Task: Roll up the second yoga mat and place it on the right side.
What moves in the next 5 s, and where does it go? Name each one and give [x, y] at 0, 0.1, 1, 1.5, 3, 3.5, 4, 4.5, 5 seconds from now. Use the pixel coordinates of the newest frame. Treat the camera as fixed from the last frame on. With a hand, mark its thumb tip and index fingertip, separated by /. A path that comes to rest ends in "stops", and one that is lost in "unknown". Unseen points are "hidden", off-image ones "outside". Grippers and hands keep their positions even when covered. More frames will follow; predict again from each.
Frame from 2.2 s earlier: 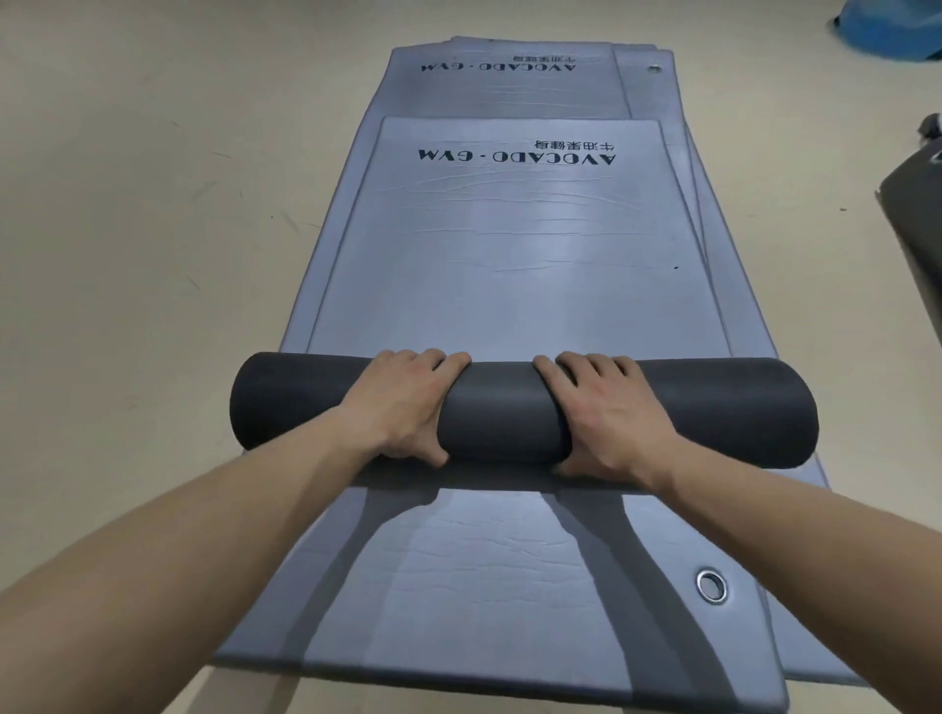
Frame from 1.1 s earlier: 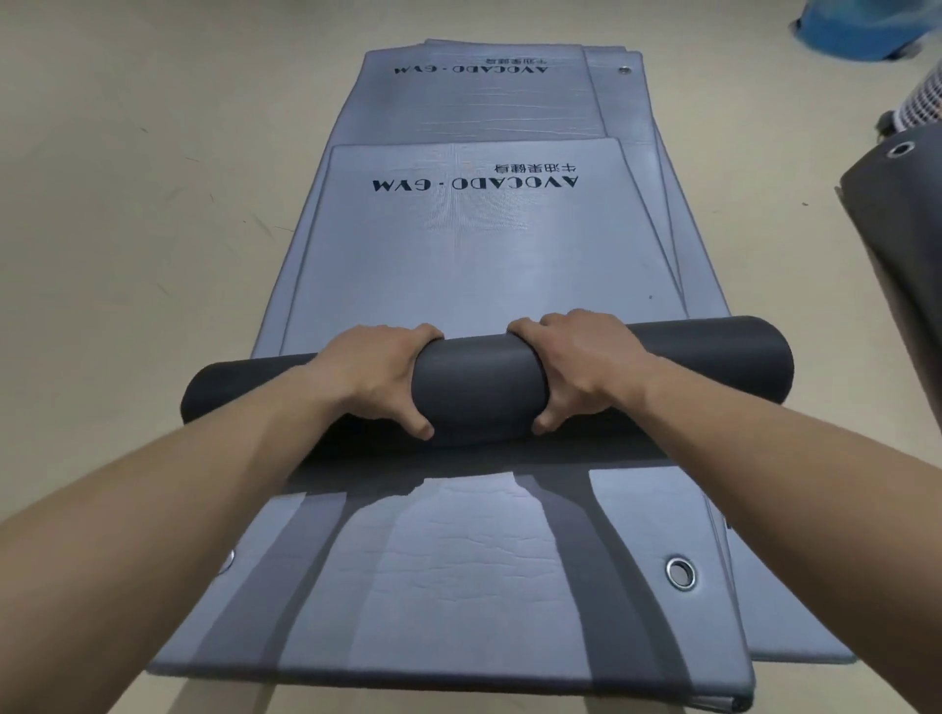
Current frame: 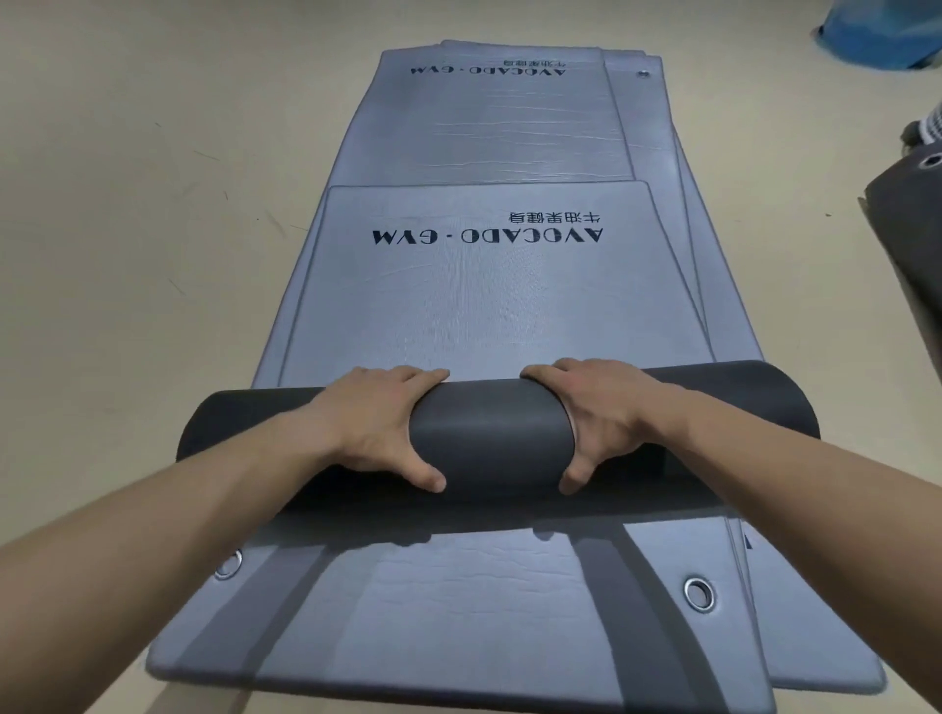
gray and black yoga mat: [493, 412] [493, 411] [489, 411] [488, 381] [498, 394] [505, 425] [499, 388] [509, 395] [590, 461]
left hand: [443, 491]/[445, 375] [443, 507]/[444, 374] [431, 469]/[447, 381] [454, 452]/[456, 326] [459, 471]/[462, 342] [456, 471]/[456, 391] [439, 451]/[462, 317] [488, 437]/[430, 387] [602, 494]/[559, 464]
right hand: [558, 497]/[517, 384] [555, 487]/[517, 380] [539, 510]/[521, 366] [551, 467]/[521, 333] [527, 469]/[512, 335] [538, 480]/[518, 363] [530, 477]/[524, 331] [582, 418]/[557, 305] [600, 435]/[636, 376]

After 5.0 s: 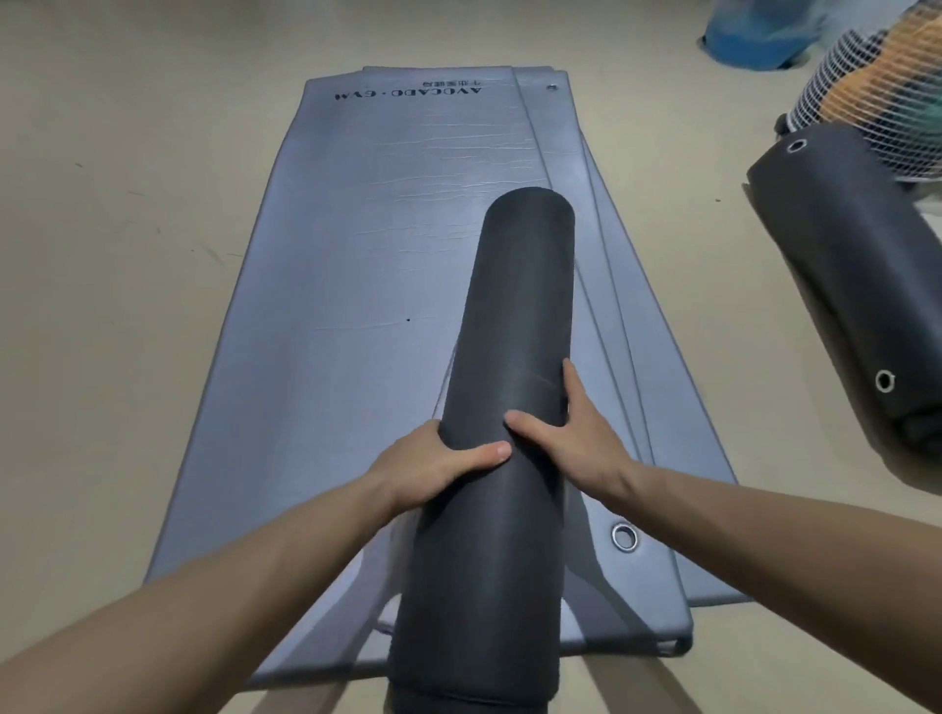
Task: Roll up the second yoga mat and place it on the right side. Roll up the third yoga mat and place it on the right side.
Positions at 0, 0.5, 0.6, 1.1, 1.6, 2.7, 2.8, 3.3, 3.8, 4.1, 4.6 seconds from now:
gray and black yoga mat: [500, 427] [631, 393] [677, 372] [802, 304] [843, 268] [736, 273] stops
gray and black yoga mat: [395, 294] [395, 294] [395, 294] [395, 294] [395, 294] [395, 294] [395, 294] [381, 328] [407, 337] [411, 334] [414, 331]
left hand: [515, 454]/[486, 439] [629, 449]/[590, 404] [684, 427]/[626, 393] [783, 349]/[727, 301] [804, 310]/[757, 266] [437, 485]/[436, 436] [404, 538]/[404, 471] [341, 672]/[367, 573] [350, 419]/[321, 427] [357, 444]/[343, 431] [355, 520]/[366, 446]
right hand: [510, 405]/[543, 353] [611, 399]/[637, 351] [656, 389]/[673, 330] [775, 316]/[801, 286] [823, 283]/[854, 250] [518, 464]/[520, 445] [494, 529]/[498, 504] [475, 656]/[475, 577] [479, 475]/[470, 444] [488, 545]/[462, 448] [479, 524]/[461, 447]

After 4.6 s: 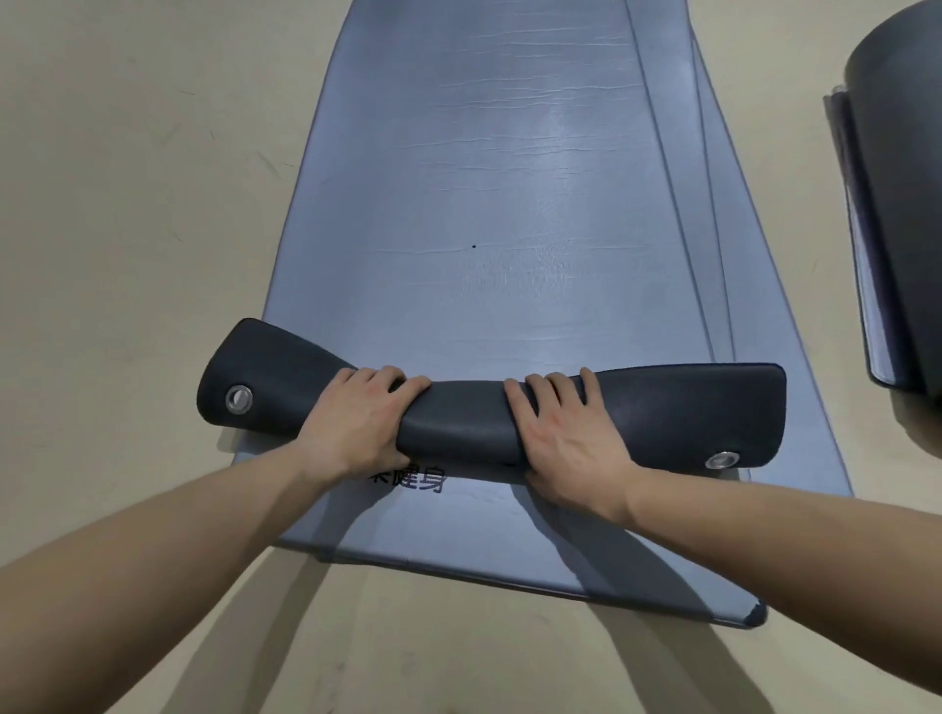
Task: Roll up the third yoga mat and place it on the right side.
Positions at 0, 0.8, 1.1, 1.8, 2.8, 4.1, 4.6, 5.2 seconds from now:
gray and black yoga mat: [486, 258] [489, 257] [483, 262] [487, 256] [495, 266] [490, 257] [485, 282] [485, 305]
left hand: [413, 453]/[426, 379] [420, 431]/[409, 394] [418, 428]/[404, 385] [402, 383]/[423, 302] [414, 392]/[413, 295] [441, 364]/[422, 281] [438, 382]/[433, 300] [431, 409]/[439, 326]
right hand: [540, 471]/[526, 390] [513, 436]/[525, 383] [565, 433]/[579, 390] [534, 422]/[528, 310] [529, 380]/[508, 301] [553, 352]/[528, 281] [541, 418]/[532, 291] [547, 399]/[510, 317]

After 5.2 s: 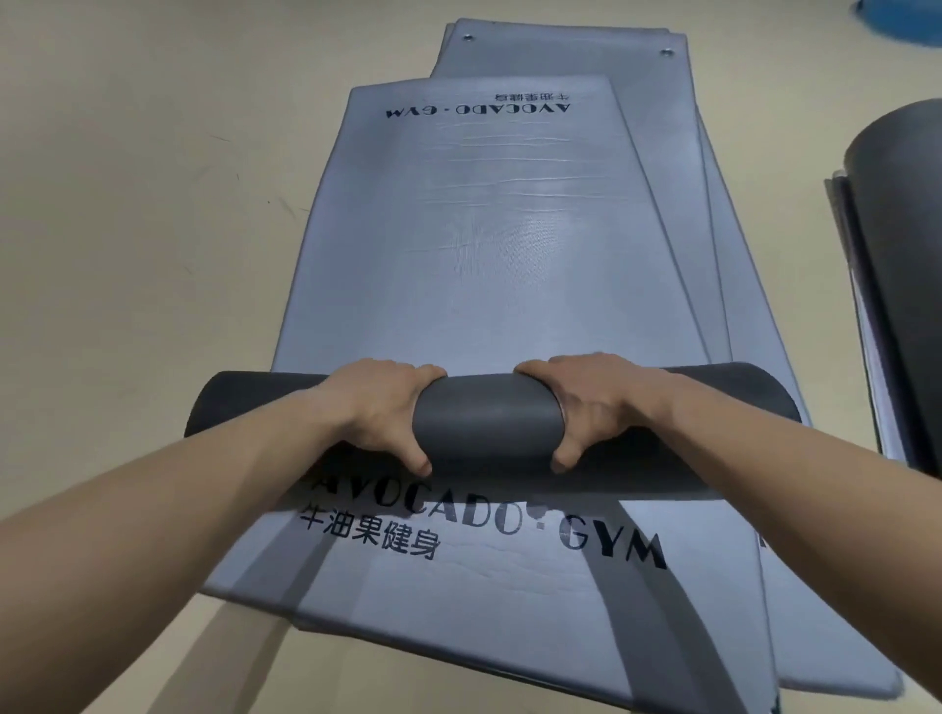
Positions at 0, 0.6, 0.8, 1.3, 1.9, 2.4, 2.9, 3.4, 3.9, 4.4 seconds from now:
gray and black yoga mat: [489, 353] [483, 341] [484, 342] [488, 357] [483, 371] [476, 347] [480, 358] [479, 343] [487, 377] [482, 354]
left hand: [429, 471]/[442, 381] [444, 441]/[442, 347] [444, 431]/[443, 347] [437, 459]/[440, 343] [416, 460]/[431, 366] [434, 421]/[440, 326] [426, 456]/[431, 328] [423, 423]/[428, 307] [430, 463]/[446, 334] [433, 425]/[433, 315]
right hand: [549, 468]/[515, 378] [519, 437]/[509, 345] [559, 443]/[530, 339] [529, 448]/[518, 343] [538, 467]/[512, 357] [526, 418]/[509, 345] [514, 439]/[514, 323] [519, 426]/[511, 311] [529, 473]/[522, 346] [523, 420]/[516, 329]

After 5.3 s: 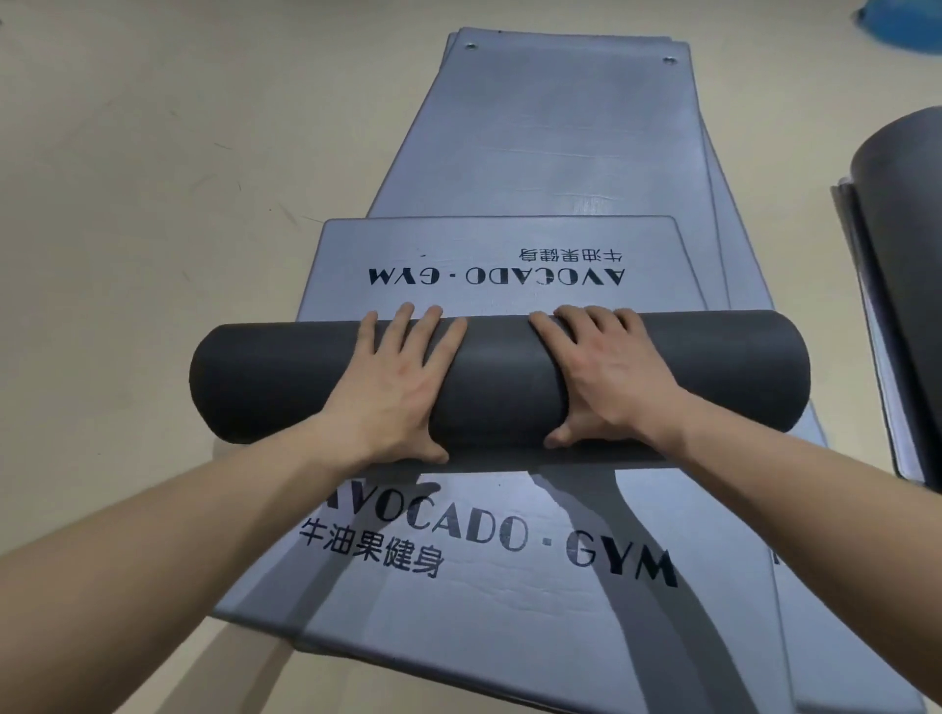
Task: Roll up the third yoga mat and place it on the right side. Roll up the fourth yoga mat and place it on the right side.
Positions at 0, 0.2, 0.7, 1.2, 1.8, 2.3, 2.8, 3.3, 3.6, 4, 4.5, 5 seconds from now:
gray and black yoga mat: [500, 371] [497, 358] [498, 398] [503, 358] [504, 370] [500, 345] [464, 417] [510, 429] [615, 405] [772, 370] [841, 322] [856, 315]
left hand: [447, 457]/[452, 316] [447, 436]/[451, 303] [435, 454]/[458, 340] [455, 424]/[457, 305] [453, 426]/[460, 299] [466, 383]/[437, 284] [477, 398]/[421, 423] [516, 407]/[459, 408] [640, 380]/[571, 386] [834, 332]/[741, 353] [890, 281]/[830, 305] [908, 273]/[834, 291]
right hand: [549, 457]/[541, 322] [532, 426]/[529, 297] [542, 500]/[536, 350] [564, 435]/[548, 312] [538, 441]/[532, 308] [552, 404]/[535, 272] [505, 384]/[561, 323] [515, 448]/[564, 386] [618, 431]/[656, 368] [810, 385]/[841, 337] [863, 322]/outside [887, 308]/outside

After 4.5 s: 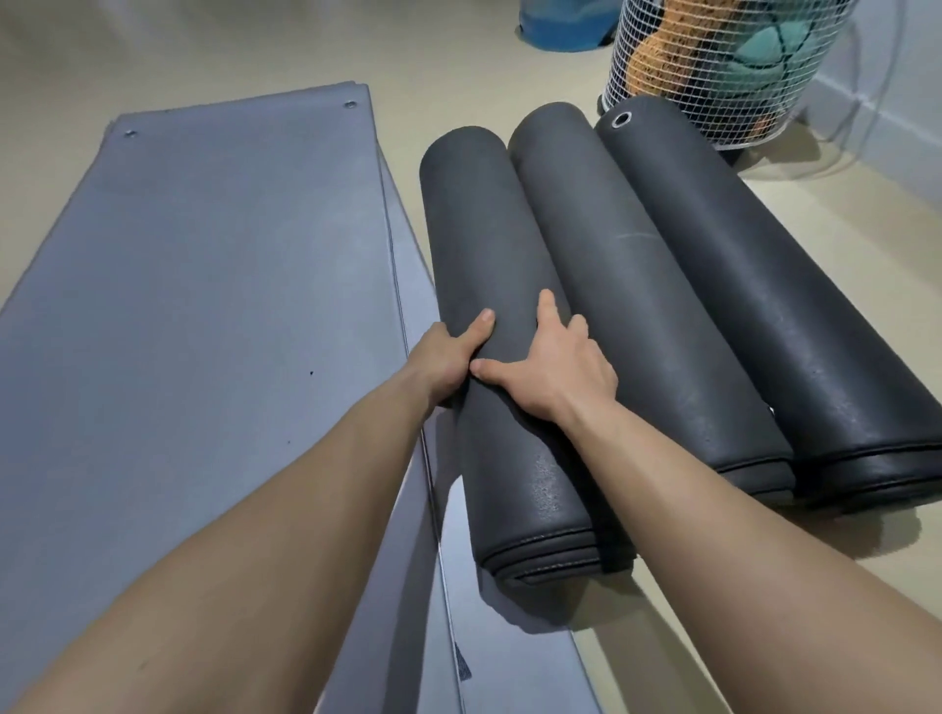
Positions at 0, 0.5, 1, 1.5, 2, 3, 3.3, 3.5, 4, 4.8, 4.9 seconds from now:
gray and black yoga mat: [512, 339] [531, 325] [540, 306] [544, 298] stops
gray and black yoga mat: [221, 368] [221, 368] [221, 368] [221, 368] [218, 418] [249, 378] [256, 410] [263, 410] [259, 427] [261, 422] [261, 419]
left hand: [491, 305]/[476, 335] [521, 285]/[491, 312] [459, 383]/[438, 361] outside outside outside outside outside outside outside outside
right hand: [470, 361]/[549, 286] [501, 332]/[573, 265] [508, 333]/[575, 274] [222, 700]/[237, 615] outside outside/[93, 621] outside/[151, 613] outside/[159, 619] outside outside/[199, 605] outside/[215, 602]

